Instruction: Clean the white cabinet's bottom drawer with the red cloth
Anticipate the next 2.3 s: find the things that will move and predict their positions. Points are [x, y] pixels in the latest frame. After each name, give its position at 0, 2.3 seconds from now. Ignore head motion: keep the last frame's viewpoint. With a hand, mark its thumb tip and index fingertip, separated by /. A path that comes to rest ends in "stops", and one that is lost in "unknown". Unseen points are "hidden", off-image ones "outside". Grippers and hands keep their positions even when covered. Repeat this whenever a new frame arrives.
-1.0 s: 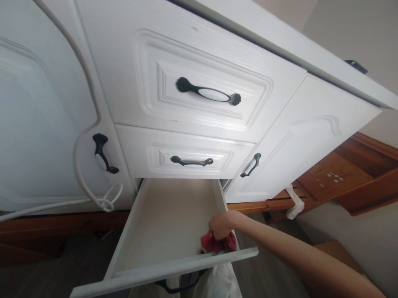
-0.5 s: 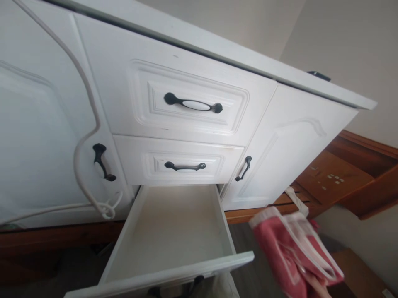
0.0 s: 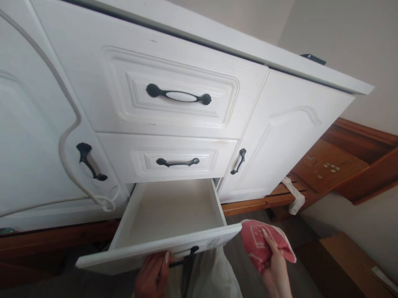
red cloth with white pattern: [264, 243] outside
white bottom drawer with dark handle: [169, 252] [174, 210]
right hand: [261, 232]/[263, 235] outside/[160, 289]

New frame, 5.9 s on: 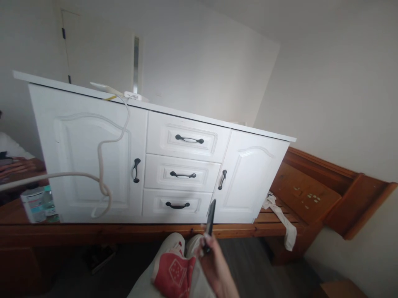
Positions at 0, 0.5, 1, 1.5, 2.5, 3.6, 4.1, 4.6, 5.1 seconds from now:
black smartphone: [210, 223] [168, 287] [164, 291] stops
right hand: [207, 233]/[206, 231] outside/[169, 275] outside/[177, 269] [178, 289]/[167, 292] outside outside stops

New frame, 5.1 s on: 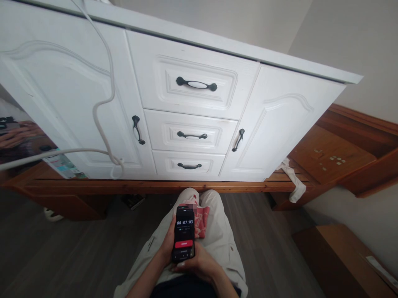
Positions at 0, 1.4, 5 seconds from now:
black smartphone: [185, 234] [207, 226] [298, 56]
left hand: [178, 214]/[193, 229] [180, 215]/[195, 222] [187, 221]/[190, 222]
right hand: [178, 273]/[176, 251] [200, 257]/[198, 233] [193, 222]/[194, 220]

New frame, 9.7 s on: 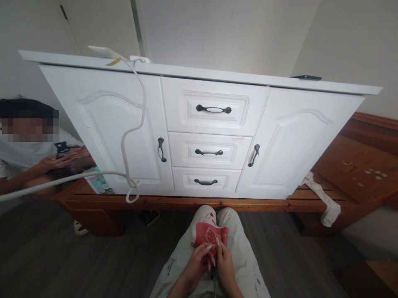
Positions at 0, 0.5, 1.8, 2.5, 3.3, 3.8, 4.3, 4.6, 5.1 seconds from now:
left hand: [211, 245]/[215, 250] [211, 245]/[215, 250] [211, 245]/[214, 249] [211, 246]/[214, 248] [211, 246]/[214, 250] [212, 245]/[213, 251] [211, 246]/[213, 249] [202, 239]/[201, 233] [197, 233]/[192, 226]

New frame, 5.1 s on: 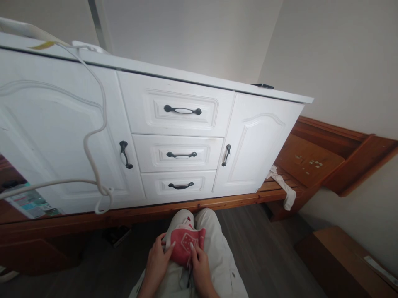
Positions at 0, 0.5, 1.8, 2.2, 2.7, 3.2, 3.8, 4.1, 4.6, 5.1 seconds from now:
red cloth with white pattern: [185, 245] [185, 246] [168, 264] [172, 262] [173, 262] [178, 247] [178, 267] [174, 235] [170, 254] [161, 290]
left hand: [172, 242]/[166, 235] [173, 243]/[170, 237] [154, 246]/[150, 237] [168, 244]/[165, 247] [169, 241]/[167, 242] [163, 233]/[163, 233] [138, 231]/[134, 227] [145, 202]/[137, 191] [137, 283]/[141, 267] outside
right hand: [192, 245]/[186, 253] [196, 244]/[192, 250] [183, 245]/[187, 241] [192, 240]/[191, 234] [186, 250]/[192, 243] [195, 249]/[199, 244] [215, 229]/[219, 214] [203, 202]/[205, 194] [183, 283]/[175, 279] outside

